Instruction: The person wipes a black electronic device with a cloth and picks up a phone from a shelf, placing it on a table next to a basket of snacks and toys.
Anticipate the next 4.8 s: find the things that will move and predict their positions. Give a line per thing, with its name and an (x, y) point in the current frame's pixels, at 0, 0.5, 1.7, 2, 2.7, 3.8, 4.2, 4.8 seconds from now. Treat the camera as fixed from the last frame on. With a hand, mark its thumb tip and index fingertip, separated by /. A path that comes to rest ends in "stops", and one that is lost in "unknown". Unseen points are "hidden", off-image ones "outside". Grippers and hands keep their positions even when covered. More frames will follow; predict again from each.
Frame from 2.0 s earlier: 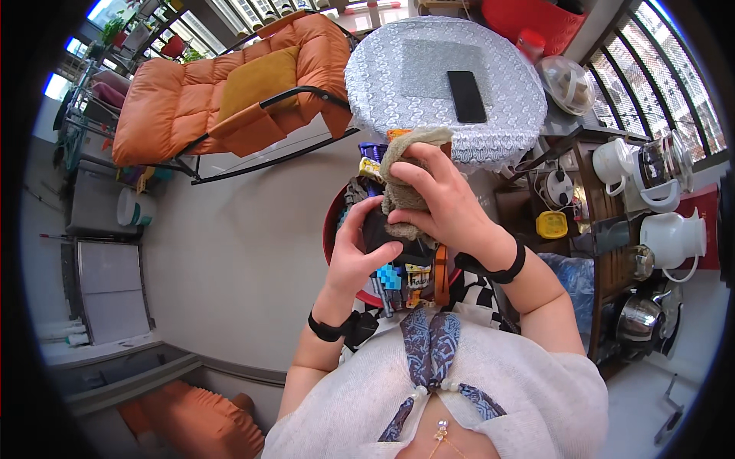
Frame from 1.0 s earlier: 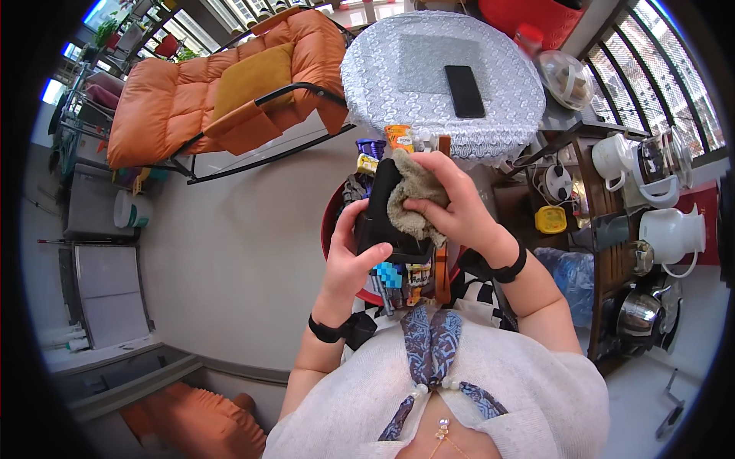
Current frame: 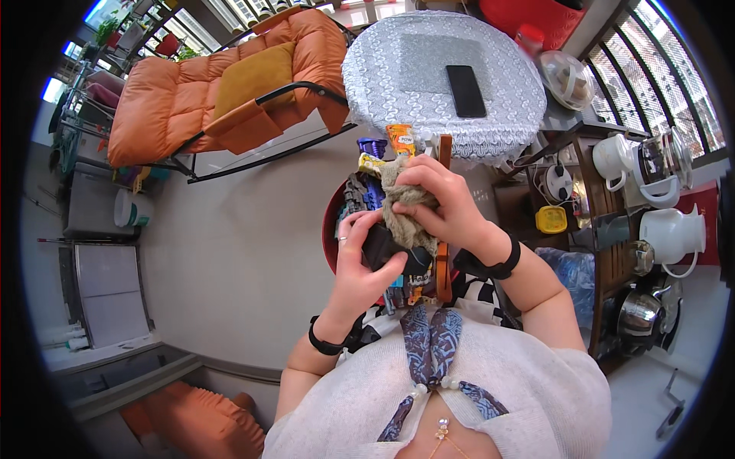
olive green cloth: (407, 207) (394, 207) (449, 98) (430, 80) (400, 181) (434, 255) (379, 221) (442, 236)
black plastic device holder: (387, 247) (366, 236) (376, 225) (361, 222) (371, 217) (372, 241) (367, 239) (360, 236)
small black square device: hidden hidden (430, 119) (420, 96) stops
left hand: (399, 252)/(382, 211) (399, 245)/(388, 211) (364, 237)/(341, 176) (344, 229)/(339, 174) (329, 193)/(374, 168) (332, 242)/(381, 180) (359, 266)/(378, 182) (285, 213)/(362, 181)
right hand: (395, 209)/(400, 176) (401, 202)/(409, 174) (445, 73)/(456, 69) (429, 59)/(443, 59) (406, 182)/(403, 131) (459, 223)/(431, 235) (384, 268)/(371, 227) (440, 251)/(449, 220)

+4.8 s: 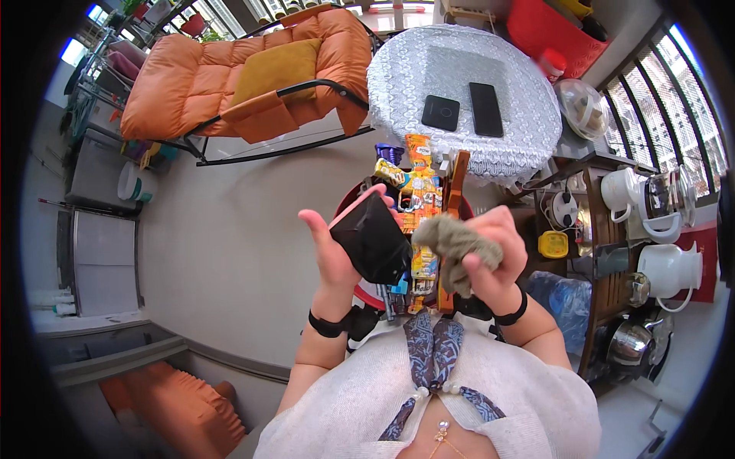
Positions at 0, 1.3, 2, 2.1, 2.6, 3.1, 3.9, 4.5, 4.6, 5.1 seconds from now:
olive green cloth: (455, 247) (422, 212) (394, 237) (390, 240) (401, 217) (440, 260) (428, 220) (394, 215) (395, 215) (404, 227)
black plastic device holder: (372, 239) (375, 255) (360, 229) (365, 225) (376, 250) (354, 235) (374, 207) (361, 227) (359, 223) (372, 217)
left hand: (300, 207)/(379, 185) (315, 209)/(390, 209) (315, 218)/(371, 192) (320, 211)/(379, 195) (331, 197)/(393, 198) (297, 178)/(376, 177) (310, 194)/(373, 163) (340, 193)/(394, 179) (337, 193)/(393, 180) (340, 188)/(396, 177)
right hand: (451, 261)/(463, 232) (420, 231)/(420, 197) (386, 284)/(361, 261) (394, 290)/(366, 271) (414, 249)/(393, 224) (452, 243)/(437, 237) (417, 205)/(427, 201) (371, 265)/(367, 210) (370, 264)/(365, 221) (378, 251)/(392, 216)

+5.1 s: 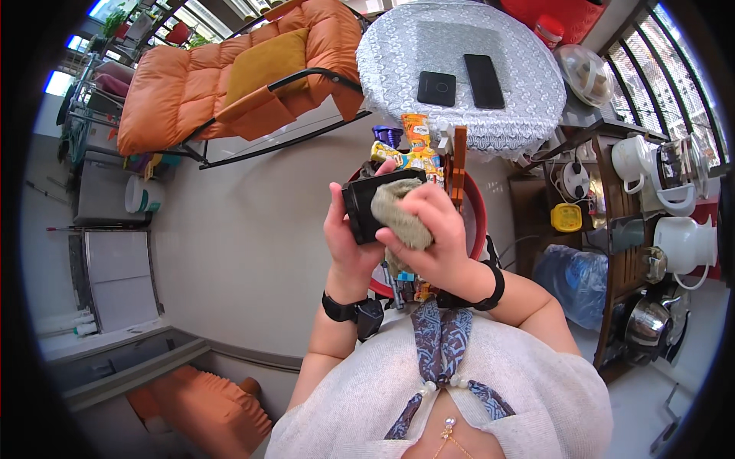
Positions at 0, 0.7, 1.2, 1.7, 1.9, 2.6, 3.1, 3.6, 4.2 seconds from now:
olive green cloth: (401, 215) (400, 238) (394, 233) (430, 220) (412, 229) (378, 231) (422, 238) (398, 189) (420, 211)
black plastic device holder: (370, 205) (371, 209) (362, 190) (347, 197) (347, 203) (370, 201) (375, 211) (390, 220) (379, 224)
left hand: (333, 179)/(392, 161) (335, 181)/(388, 168) (359, 214)/(340, 165) (299, 213)/(321, 160) (286, 218)/(330, 159) (323, 242)/(357, 172) (335, 225)/(360, 172) (409, 242)/(374, 189) (346, 210)/(376, 179)
right hand: (376, 242)/(387, 204) (384, 249)/(382, 216) (373, 225)/(380, 214) (416, 207)/(417, 196) (405, 215)/(399, 199) (364, 262)/(371, 246) (402, 250)/(427, 232) (402, 199)/(399, 169) (436, 207)/(411, 189)

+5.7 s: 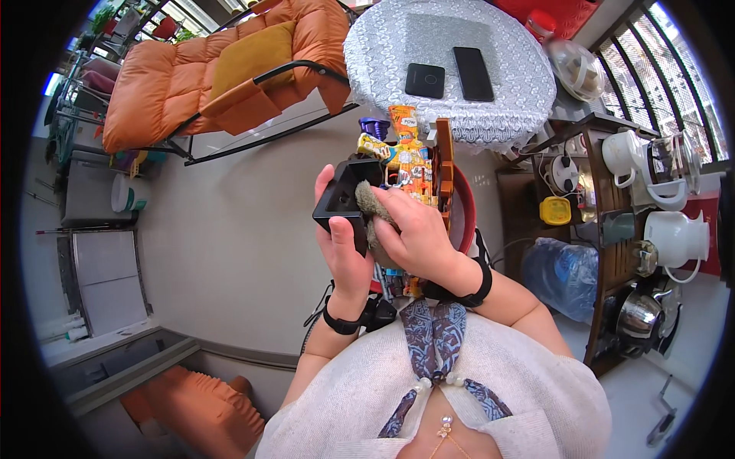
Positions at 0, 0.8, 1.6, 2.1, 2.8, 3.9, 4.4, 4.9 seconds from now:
olive green cloth: (373, 212) (367, 197) (429, 188) (429, 215) (403, 238) (367, 198) (359, 226) (372, 217)
black plastic device holder: (347, 200) (356, 204) (378, 210) (367, 211) (374, 220) (355, 189) (371, 194) (356, 185)
left hand: (327, 218)/(334, 164) (328, 180)/(376, 151) (316, 173)/(387, 169) (310, 181)/(382, 169) (320, 186)/(391, 185) (320, 195)/(371, 158) (321, 186)/(382, 165) (325, 204)/(374, 167)
right hand: (379, 218)/(374, 186) (353, 237)/(361, 176) (418, 204)/(422, 176) (421, 219)/(410, 186) (426, 244)/(399, 237) (374, 210)/(367, 179) (381, 245)/(357, 229) (361, 209)/(368, 185)

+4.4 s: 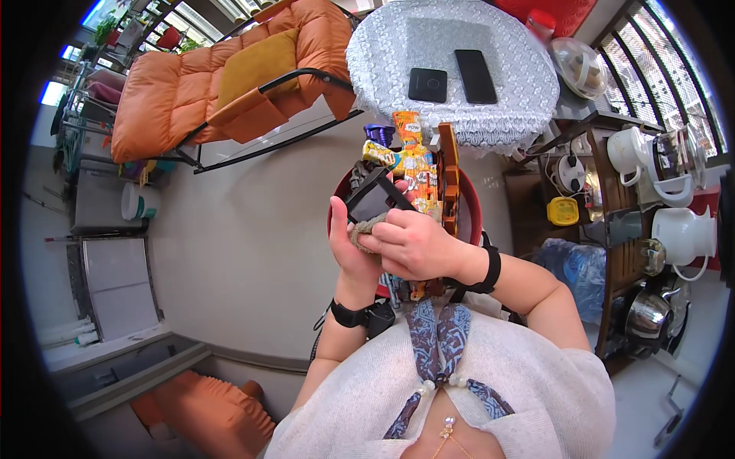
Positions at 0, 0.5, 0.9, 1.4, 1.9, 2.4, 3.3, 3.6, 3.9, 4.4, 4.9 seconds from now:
olive green cloth: (365, 233) (377, 223) (363, 230) (364, 250) (423, 214) (415, 191) (362, 243) (377, 199) (362, 223) (358, 219) (373, 208)
black plastic device holder: (377, 201) (361, 193) (369, 202) (373, 206) (364, 203) (362, 199) (347, 197) (349, 198) (347, 198) (350, 202) (347, 207)
left hand: (327, 195)/(387, 172) (331, 212)/(379, 174) (311, 219)/(372, 169) (307, 210)/(377, 169) (302, 213)/(351, 154) (298, 192)/(356, 159) (289, 209)/(329, 152) (296, 211)/(333, 153) (293, 211)/(331, 156) (302, 211)/(336, 165) (305, 217)/(334, 170)
right hand: (387, 251)/(363, 236) (366, 216)/(373, 192) (370, 251)/(360, 230) (379, 271)/(365, 256) (400, 215)/(420, 176) (407, 192)/(412, 161) (378, 260)/(360, 233) (380, 228)/(372, 195) (382, 242)/(363, 211) (379, 240)/(358, 210) (370, 220)/(357, 187)

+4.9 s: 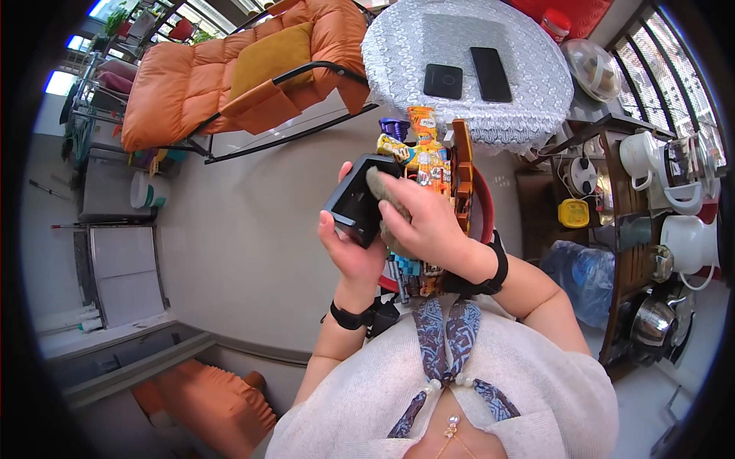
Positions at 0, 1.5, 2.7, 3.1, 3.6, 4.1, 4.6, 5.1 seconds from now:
olive green cloth: (385, 201) (383, 190) (420, 207) (441, 214) (382, 221) (394, 195) (387, 174) (396, 204)
black plastic device holder: (358, 200) (378, 216) (369, 226) (362, 198) (365, 199) (360, 191) (366, 187) (368, 185)
left hand: (316, 208)/(347, 162) (384, 248)/(383, 192) (323, 233)/(384, 193) (310, 198)/(370, 168) (313, 204)/(359, 170) (300, 203)/(345, 162) (314, 196)/(356, 163) (319, 187)/(358, 163)
right hand: (381, 213)/(369, 179) (405, 222)/(379, 196) (420, 238)/(400, 187) (428, 216)/(429, 179) (392, 241)/(381, 210) (404, 219)/(392, 185) (396, 196)/(387, 162) (399, 204)/(397, 170)

